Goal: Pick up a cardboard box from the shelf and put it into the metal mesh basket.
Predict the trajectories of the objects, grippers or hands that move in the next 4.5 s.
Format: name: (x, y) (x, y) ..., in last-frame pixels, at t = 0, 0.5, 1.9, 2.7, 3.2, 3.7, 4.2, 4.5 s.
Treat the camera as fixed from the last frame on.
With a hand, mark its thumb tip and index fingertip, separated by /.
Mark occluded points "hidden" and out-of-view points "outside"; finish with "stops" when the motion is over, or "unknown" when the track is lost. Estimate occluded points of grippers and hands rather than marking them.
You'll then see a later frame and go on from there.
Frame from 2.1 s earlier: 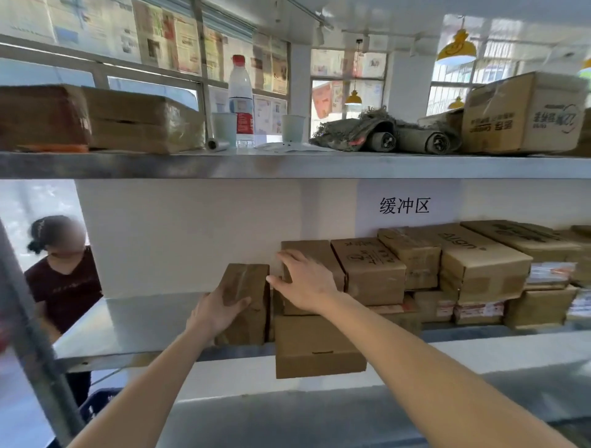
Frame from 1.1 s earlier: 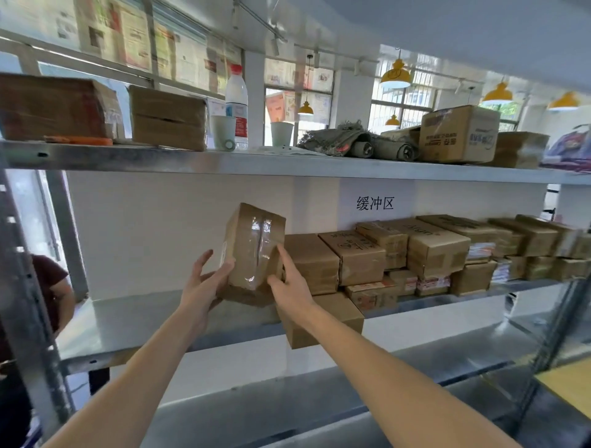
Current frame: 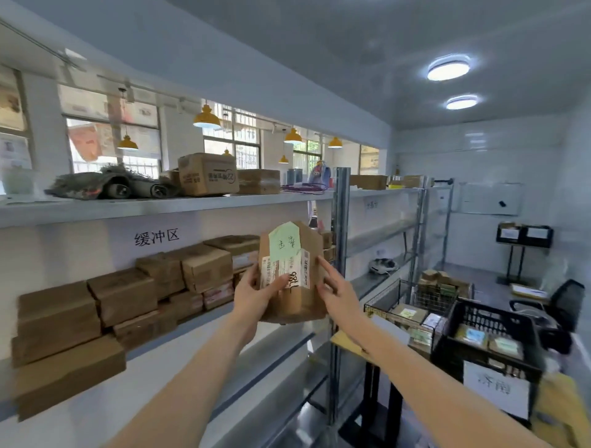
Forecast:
small taped cardboard box with green note: (292, 273) (414, 289) (410, 282) (400, 312) (396, 310) (396, 314) (395, 322) (397, 320)
left hand: (288, 274)/(267, 261) (404, 281)/(395, 265) (406, 274)/(400, 270) (398, 307)/(391, 307) (401, 312)/(398, 316) (395, 309)/(388, 312) (396, 319)/(390, 323) (395, 317)/(392, 314)
right hand: (315, 280)/(316, 257) (435, 292)/(438, 277) (425, 279)/(428, 278) (410, 309)/(409, 311) (410, 311)/(405, 307) (410, 313)/(404, 309) (408, 320)/(403, 316) (404, 320)/(403, 314)

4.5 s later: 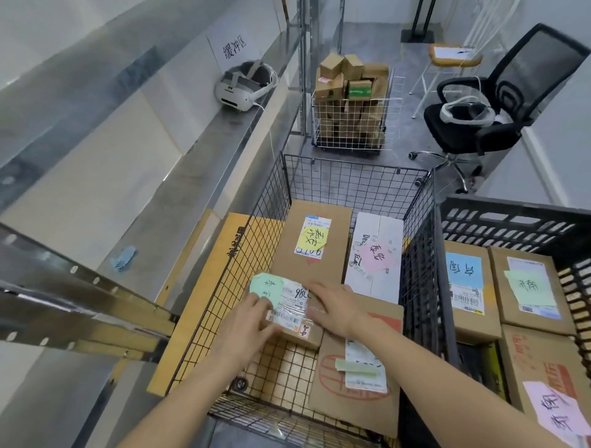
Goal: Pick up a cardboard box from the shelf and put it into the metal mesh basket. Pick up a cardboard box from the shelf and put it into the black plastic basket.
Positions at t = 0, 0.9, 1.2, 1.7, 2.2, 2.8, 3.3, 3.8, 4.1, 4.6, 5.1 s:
left hand: (280, 324)/(272, 304) (284, 327)/(275, 284) (287, 327)/(278, 285) (261, 299)/(241, 243) unknown
right hand: (307, 309)/(302, 279) (295, 336)/(307, 294) (301, 331)/(310, 288) (299, 299)/(301, 241) unknown

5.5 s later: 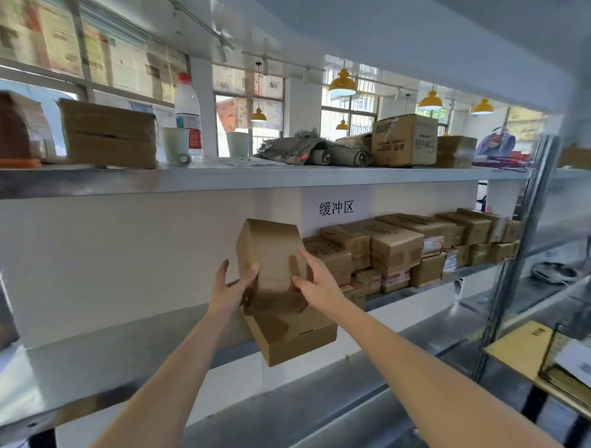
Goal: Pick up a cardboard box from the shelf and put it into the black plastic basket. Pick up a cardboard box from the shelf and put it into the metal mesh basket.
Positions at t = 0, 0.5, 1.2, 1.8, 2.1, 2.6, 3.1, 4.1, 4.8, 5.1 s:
plain cardboard box with blue note: (272, 266) (396, 257) outside outside outside outside outside outside outside outside
left hand: (260, 267)/(232, 260) (370, 252)/(370, 242) outside/(578, 272) outside outside outside outside outside outside outside
right hand: (294, 276)/(299, 248) (402, 265)/(407, 258) outside outside outside outside outside outside outside outside

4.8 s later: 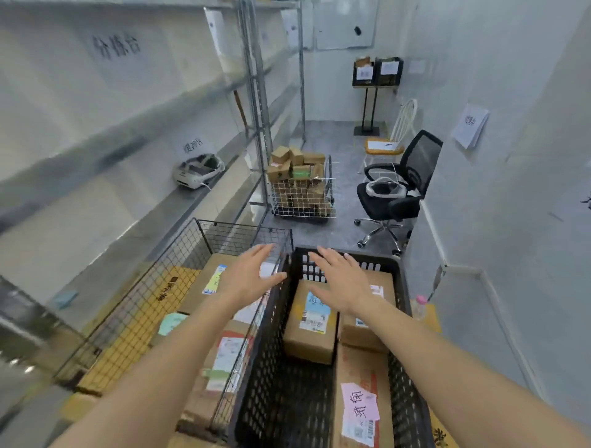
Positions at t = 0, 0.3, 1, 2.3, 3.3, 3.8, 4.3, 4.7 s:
left hand: (286, 270)/(272, 239) (66, 315)/(31, 264) unknown
right hand: (307, 280)/(310, 249) (127, 304)/(132, 251) unknown

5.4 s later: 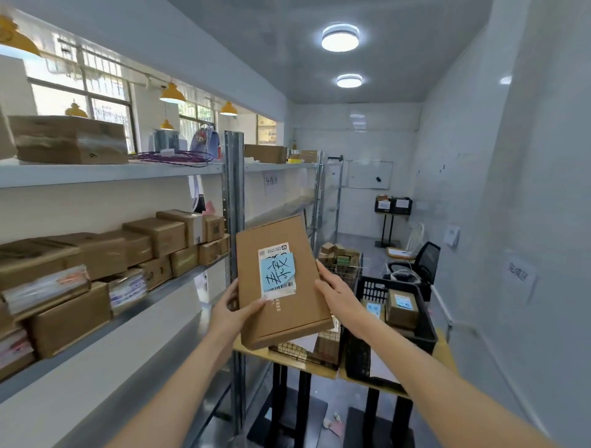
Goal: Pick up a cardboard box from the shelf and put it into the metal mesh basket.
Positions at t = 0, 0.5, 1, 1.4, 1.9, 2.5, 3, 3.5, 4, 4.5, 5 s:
flat cardboard mailer box with blue note: (283, 282) (309, 245) (302, 236) (316, 255) (332, 278) (337, 285) (336, 286) (328, 284) (333, 285) (334, 287) (330, 303)
left hand: (270, 299)/(243, 275) (291, 251)/(278, 235) (291, 239)/(283, 230) (308, 258)/(301, 250) (324, 282)/(319, 276) (329, 290)/(324, 287) (327, 291)/(322, 288) (319, 290)/(315, 286) (323, 291)/(319, 287) (325, 293)/(320, 288) (323, 301)/(317, 305)
right hand: (317, 278)/(315, 258) (339, 253)/(340, 239) (338, 246)/(342, 239) (343, 259)/(347, 255) (350, 278)/(353, 273) (348, 281)/(350, 275) stops

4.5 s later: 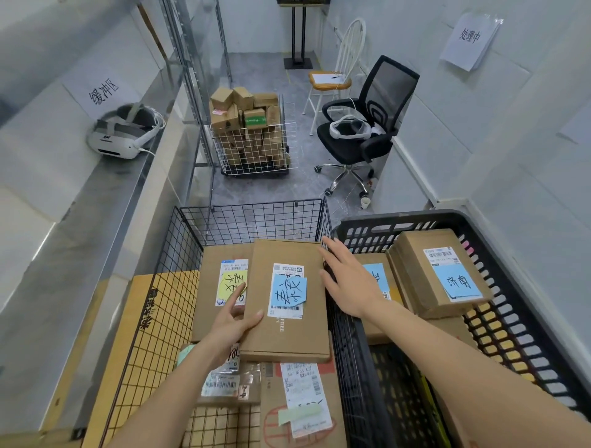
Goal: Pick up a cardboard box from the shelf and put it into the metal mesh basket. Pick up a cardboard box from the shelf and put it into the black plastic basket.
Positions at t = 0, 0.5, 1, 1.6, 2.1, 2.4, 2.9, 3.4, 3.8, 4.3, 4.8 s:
flat cardboard mailer box with blue note: (287, 299) (297, 379) (298, 398) (295, 404) (295, 404) (295, 404) hidden hidden hidden hidden hidden
left hand: (265, 315)/(246, 283) (272, 367)/(253, 349) (275, 393)/(256, 356) (261, 357)/(238, 322) (46, 413)/outside unknown
right hand: (321, 268)/(322, 242) (320, 269)/(322, 243) (321, 270)/(322, 244) (315, 278)/(316, 243) (165, 287)/(158, 223) unknown

